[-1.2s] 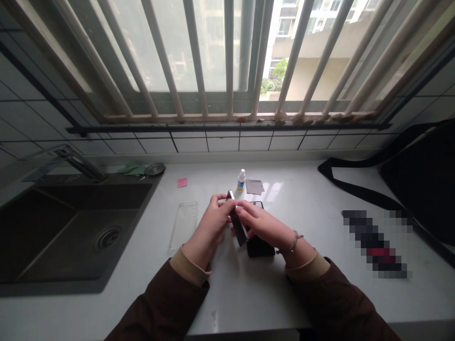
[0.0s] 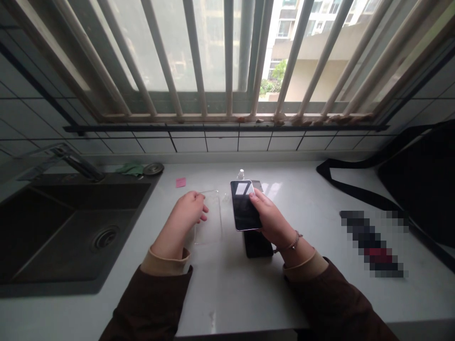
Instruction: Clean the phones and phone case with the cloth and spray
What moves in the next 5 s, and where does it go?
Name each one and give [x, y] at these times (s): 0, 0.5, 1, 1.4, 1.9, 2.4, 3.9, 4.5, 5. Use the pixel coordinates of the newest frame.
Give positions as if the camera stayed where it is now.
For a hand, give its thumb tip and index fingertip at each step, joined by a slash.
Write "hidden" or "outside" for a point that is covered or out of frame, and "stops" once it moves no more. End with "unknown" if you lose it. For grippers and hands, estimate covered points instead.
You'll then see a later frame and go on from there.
black smartphone with light edges: [246, 206] [241, 211] [238, 219] [242, 226] [245, 226] [220, 205] [239, 230] [232, 220] [213, 228]
clear phone case: [208, 217] [230, 217] [235, 223] [239, 227] [243, 228] [220, 207] [238, 232] [232, 222] [213, 230]
left hand: [200, 197]/[204, 201] [224, 195]/[227, 195] [232, 197]/[235, 200] [237, 199]/[244, 197] [240, 199]/[247, 199] [206, 186]/[211, 189] [241, 202]/[240, 212] [229, 194]/[224, 193] [228, 205]/[214, 204]
right hand: [248, 193]/[240, 193] [240, 204]/[243, 186] [236, 209]/[243, 192] [253, 189]/[240, 200] [254, 189]/[243, 202] [236, 208]/[237, 240] [250, 193]/[254, 215] [234, 207]/[243, 225] [246, 200]/[240, 202]

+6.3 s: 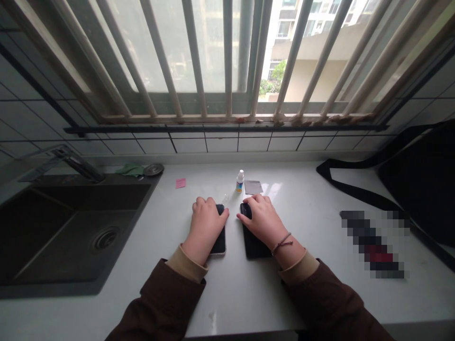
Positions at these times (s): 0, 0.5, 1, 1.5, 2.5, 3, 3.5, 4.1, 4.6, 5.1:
small white spray bottle: [240, 182] [240, 182] [238, 183] [213, 189] [223, 193] [224, 196] [212, 184] [206, 189] stops
left hand: [224, 209]/[214, 206] [226, 210]/[217, 207] [224, 204]/[214, 199] [217, 195]/[215, 189] [228, 198]/[221, 197] [231, 200]/[226, 199] [216, 191]/[213, 185] [212, 194]/[208, 190] [218, 193]/[203, 184] [202, 186]/[195, 178]
right hand: [240, 214]/[243, 204] [238, 209]/[242, 199] [230, 187]/[233, 170] [217, 202]/[210, 180] [237, 183]/[240, 181] [231, 189]/[235, 187] [249, 180]/[246, 177] [257, 189]/[255, 186] [257, 187]/[257, 181] [250, 195]/[252, 186]

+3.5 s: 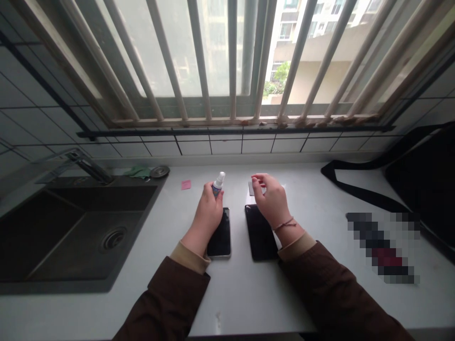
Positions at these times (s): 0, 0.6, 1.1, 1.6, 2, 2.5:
left hand: [221, 192]/[218, 186] [217, 196]/[213, 192] [223, 195]/[208, 186] [207, 188]/[201, 179] [205, 187]/[207, 195] [204, 187]/[206, 198]
right hand: [254, 181]/[250, 179] [261, 191]/[259, 187] [261, 188]/[261, 182] [255, 196]/[256, 188] [343, 242]/[342, 231] [404, 268]/[387, 258]

